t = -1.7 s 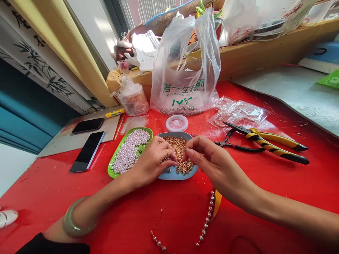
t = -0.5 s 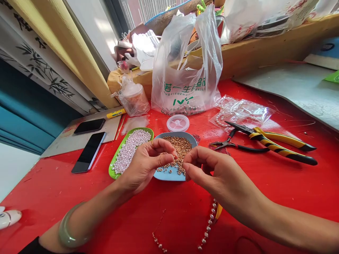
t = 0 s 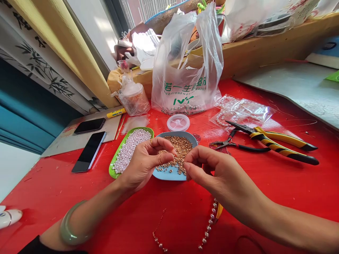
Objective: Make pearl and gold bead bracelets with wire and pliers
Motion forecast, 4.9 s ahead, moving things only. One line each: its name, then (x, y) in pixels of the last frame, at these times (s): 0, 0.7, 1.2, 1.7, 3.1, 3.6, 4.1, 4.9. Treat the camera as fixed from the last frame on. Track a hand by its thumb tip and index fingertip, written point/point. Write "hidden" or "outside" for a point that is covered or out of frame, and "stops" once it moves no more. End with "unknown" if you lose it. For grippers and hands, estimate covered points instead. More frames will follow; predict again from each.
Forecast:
left hand: (179, 155)/(171, 150) (167, 143)/(164, 136) (142, 141)/(144, 142) (147, 143)/(149, 143) (176, 164)/(175, 160) (179, 166)/(178, 149) (180, 169)/(178, 156) (179, 163)/(177, 163)
right hand: (187, 165)/(187, 173) (183, 158)/(182, 156) (186, 155)/(186, 160) (185, 156)/(184, 160) (182, 176)/(183, 186) (179, 172)/(181, 181) (180, 167)/(175, 172) (179, 170)/(172, 163)

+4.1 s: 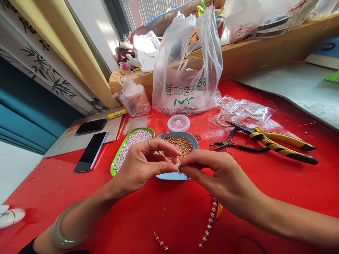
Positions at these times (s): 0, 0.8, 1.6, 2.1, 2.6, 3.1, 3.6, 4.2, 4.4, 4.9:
small gold bead: hidden hidden hidden hidden hidden (174, 160) (175, 164) (177, 166) (177, 165) hidden
left hand: (181, 168)/(178, 155) (179, 162)/(178, 162) (172, 156)/(172, 156) (163, 167)/(166, 170) (166, 163)/(167, 165) (176, 159)/(172, 157) (177, 165)/(171, 157) (179, 165)/(174, 162) (179, 164)/(174, 163) (181, 164)/(176, 166)
right hand: (180, 167)/(176, 171) (179, 169)/(173, 162) (180, 161)/(178, 166) (181, 161)/(179, 168) (180, 162)/(179, 168) (185, 167)/(184, 178) (185, 173)/(187, 183) (180, 169)/(177, 175) (182, 161)/(177, 161) (178, 169)/(176, 174)

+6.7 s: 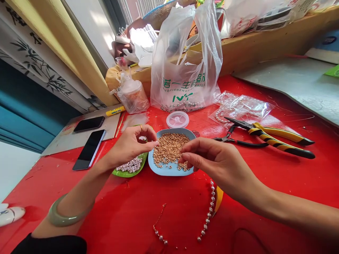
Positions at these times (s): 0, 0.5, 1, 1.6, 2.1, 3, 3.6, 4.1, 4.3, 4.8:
pearl bead: (158, 143) (173, 157) (172, 157) (172, 154) (173, 156) (177, 164) (178, 168) (174, 155) (177, 155) (180, 163)
left hand: (159, 144)/(157, 143) (174, 158)/(172, 153) (175, 157)/(172, 155) (176, 153)/(173, 152) (176, 156)/(175, 155) (181, 166)/(177, 161) (185, 175)/(178, 169) (177, 157)/(178, 152) (178, 158)/(179, 153) (181, 168)/(183, 163)
right hand: (181, 155)/(180, 156) (181, 165)/(180, 175) (183, 167)/(183, 178) (183, 166)/(184, 176) (185, 167)/(185, 177) (179, 159)/(177, 166) (181, 164)/(178, 171) (186, 159)/(183, 167) (190, 159)/(186, 168) (197, 163)/(194, 176)

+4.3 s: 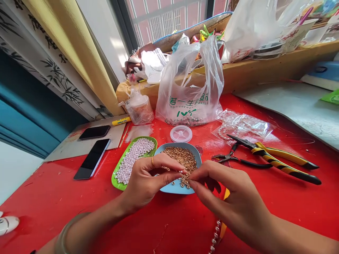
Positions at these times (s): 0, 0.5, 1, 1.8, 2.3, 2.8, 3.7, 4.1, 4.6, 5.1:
pearl and gold bead strand on wire: (217, 229) (216, 231) (217, 230) (216, 230) (214, 224) (213, 231) (217, 232) (210, 225) (209, 225) (213, 232)
pearl bead: (182, 173) (185, 182) (186, 183) (186, 184) (185, 180) (182, 177) (182, 178) hidden hidden hidden
left hand: (182, 176)/(184, 171) (186, 187)/(188, 183) (188, 184)/(191, 183) (187, 186)/(194, 185) (182, 178)/(187, 177) (180, 175)/(188, 174) (178, 170)/(180, 173) (166, 170)/(170, 173) (169, 179)/(170, 183) (175, 170)/(174, 169)
right hand: (194, 178)/(191, 187) (201, 183)/(198, 197) (202, 184)/(199, 196) (195, 180)/(188, 190) (190, 177)/(181, 184) (182, 181)/(184, 199) (184, 178)/(179, 182) (185, 171)/(183, 175) stops

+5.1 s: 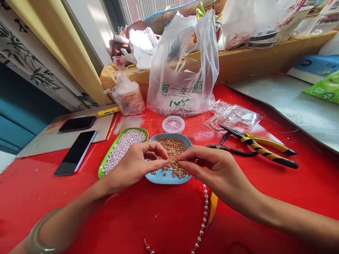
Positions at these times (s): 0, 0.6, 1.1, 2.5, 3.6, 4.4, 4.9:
pearl and gold bead strand on wire: (205, 219) (204, 213) (202, 215) (203, 210) (202, 211) stops
left hand: (168, 160)/(166, 160) (167, 156)/(166, 158) (170, 163)/(167, 162) (161, 156)/(161, 150) (151, 161)/(154, 165) (123, 161)/(128, 163) (129, 155)/(132, 160)
right hand: (177, 162)/(175, 166) (178, 165)/(174, 172) (179, 177)/(180, 191) (177, 169)/(171, 159) (180, 164)/(176, 173) stops

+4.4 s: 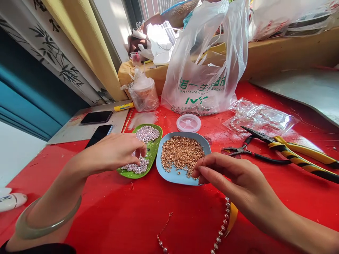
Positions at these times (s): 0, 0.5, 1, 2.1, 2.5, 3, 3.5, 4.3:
pearl and gold bead strand on wire: (225, 222) (224, 222) (222, 223) (227, 229) (228, 230) (228, 229) (227, 229) (229, 223)
pearl bead: hidden hidden (193, 165) (195, 172) (195, 170) (194, 170) (197, 175) hidden
left hand: (138, 157)/(142, 159) (143, 151)/(145, 156) (192, 163)/(190, 161) (197, 175)/(195, 165) (197, 171)/(195, 167) (197, 171)/(198, 167) (199, 175)/(202, 174) (198, 173)/(196, 174)
right hand: (198, 165)/(194, 174) (198, 168)/(195, 177) (198, 169)/(195, 182) (203, 182)/(212, 204) (204, 182)/(214, 202) (204, 184)/(214, 201) (202, 182)/(214, 199) (201, 166)/(192, 171)

